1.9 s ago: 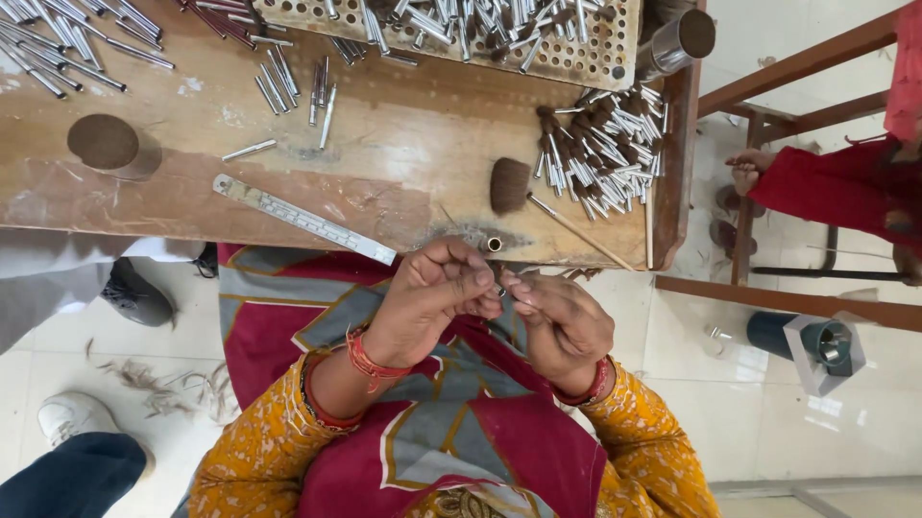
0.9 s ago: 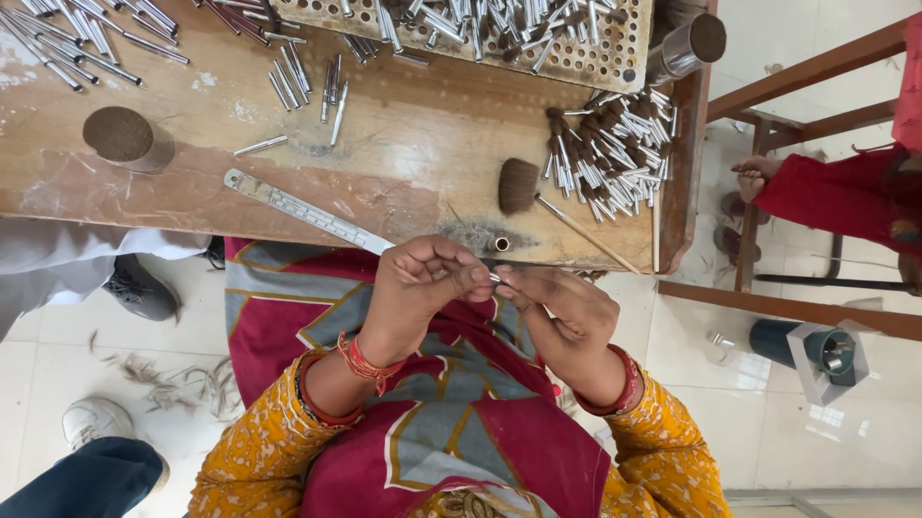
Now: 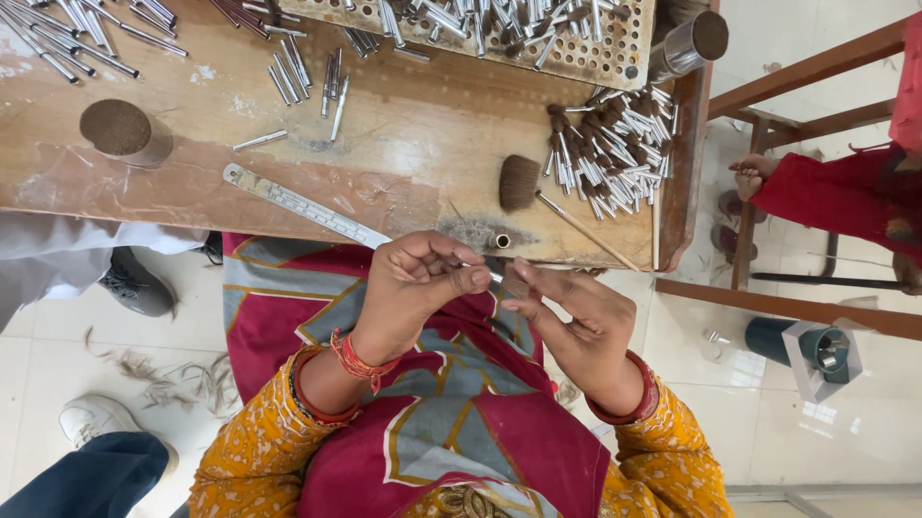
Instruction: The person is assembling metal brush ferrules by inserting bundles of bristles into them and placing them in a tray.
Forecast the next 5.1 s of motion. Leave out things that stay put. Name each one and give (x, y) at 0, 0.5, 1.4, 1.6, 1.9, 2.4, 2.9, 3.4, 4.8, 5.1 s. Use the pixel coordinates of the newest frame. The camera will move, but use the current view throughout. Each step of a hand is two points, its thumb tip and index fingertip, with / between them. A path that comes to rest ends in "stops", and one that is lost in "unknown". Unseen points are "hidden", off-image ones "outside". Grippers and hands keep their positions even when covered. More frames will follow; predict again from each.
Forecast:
silver ferrule with brown bristles: (496, 276) (498, 284) (502, 280) (498, 278) (466, 238) (472, 235) (483, 242) (491, 249) (491, 291) (449, 274)
thin wooden stick with metal tip: (588, 230) (588, 230) (588, 230) (588, 230) (579, 224) (543, 286) (544, 291) (585, 221) (592, 232) (592, 232)
left hand: (474, 275)/(470, 260) (478, 278)/(477, 271) (482, 282)/(476, 272) (492, 285)/(495, 267) (468, 244)/(471, 234) (470, 236)/(474, 227) (479, 249)/(477, 238) (490, 261)/(490, 245) (481, 305)/(479, 283) (410, 290)/(414, 274)
right hand: (515, 304)/(523, 264) (519, 299)/(516, 279) (506, 307)/(517, 269) (512, 294)/(519, 274) (576, 239)/(581, 214) (542, 283)/(533, 266) (541, 291)/(528, 268) (563, 232)/(564, 221) (496, 282)/(503, 278) (465, 286)/(462, 269)

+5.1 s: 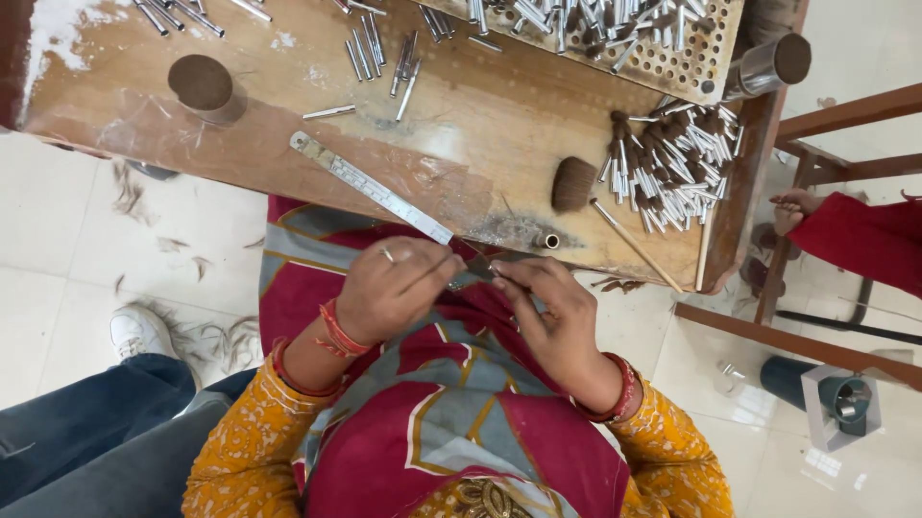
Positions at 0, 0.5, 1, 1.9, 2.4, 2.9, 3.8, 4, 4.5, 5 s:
silver ferrule with brown bristles: (490, 269) (455, 247) (452, 246) hidden hidden hidden hidden hidden hidden hidden
thick bundle of brown bristles: (572, 184) (572, 184) (572, 184) (569, 209) (571, 213) (574, 214) (574, 188) stops
small tuft of brown bristles: hidden hidden hidden hidden hidden hidden (560, 253) (555, 261) (549, 284) (547, 289)
left hand: (451, 280)/(458, 264) (403, 244)/(420, 215) (418, 246)/(422, 216) (565, 206)/(571, 192) (568, 221)/(584, 178) (561, 227)/(577, 182) (519, 205)/(511, 167) (508, 235)/(499, 217) (538, 285)/(538, 280) (546, 293)/(544, 294)
right hand: (504, 283)/(504, 266) (472, 266)/(465, 246) (473, 267)/(467, 247) (602, 255)/(583, 233) (577, 256)/(577, 241) (575, 253)/(576, 241) (574, 268)/(571, 247) (566, 271)/(567, 257) (555, 298)/(558, 286) (557, 297)/(561, 284)

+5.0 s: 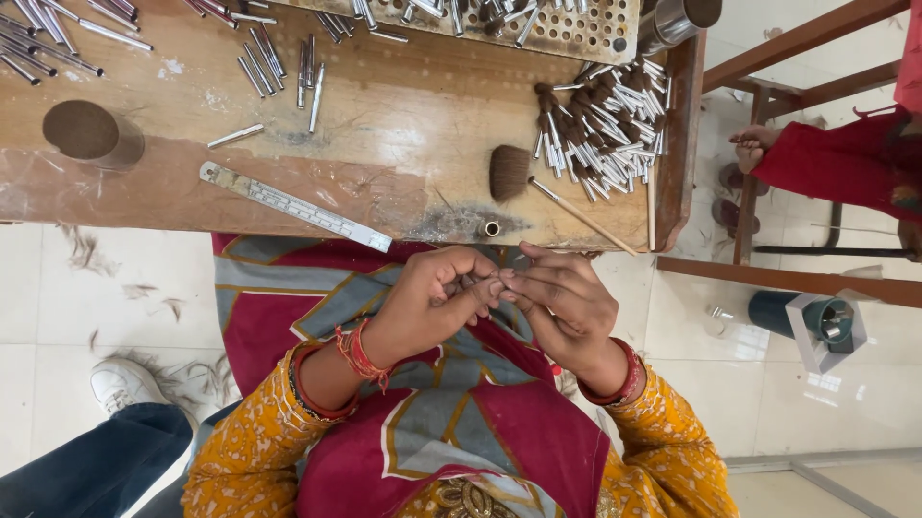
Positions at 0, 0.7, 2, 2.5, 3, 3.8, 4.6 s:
small tuft of brown bristles: (498, 282) (503, 234) hidden hidden hidden hidden hidden
small brass shaping cup: (491, 229) (503, 240) (491, 248) (481, 238) stops
silver ferrule tube: (314, 105) (314, 105) (314, 105) (314, 105) (316, 112) (318, 125) hidden
left hand: (499, 286)/(499, 287) (487, 250)/(495, 226) (480, 263)/(477, 194) (457, 248)/(452, 184) (332, 91)/(332, 89) (317, 128)/(307, 126) (484, 259)/(466, 228)
right hand: (508, 288)/(509, 276) (521, 240)/(519, 231) (498, 269)/(499, 230) (489, 250)/(487, 230) (487, 245)/(488, 226) (492, 248)/(488, 227) (496, 250)/(491, 225)

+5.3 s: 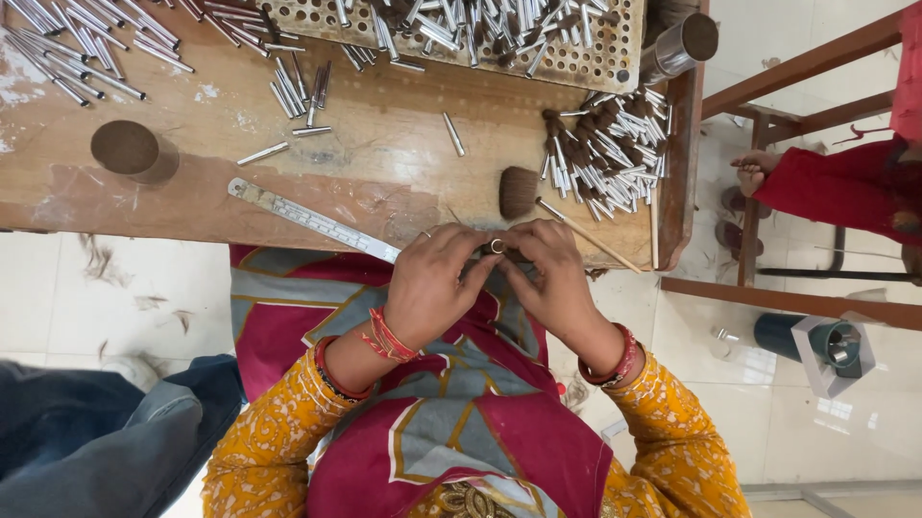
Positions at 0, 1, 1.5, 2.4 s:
small tuft of brown bristles: hidden (501, 237) (496, 278) (501, 296)
left hand: (493, 259)/(484, 238) (486, 265)/(475, 238) (482, 281)/(500, 288) (473, 297)/(482, 296)
right hand: (508, 263)/(501, 236) (516, 243)/(512, 236) (513, 282)/(507, 276) (497, 310)/(488, 276)

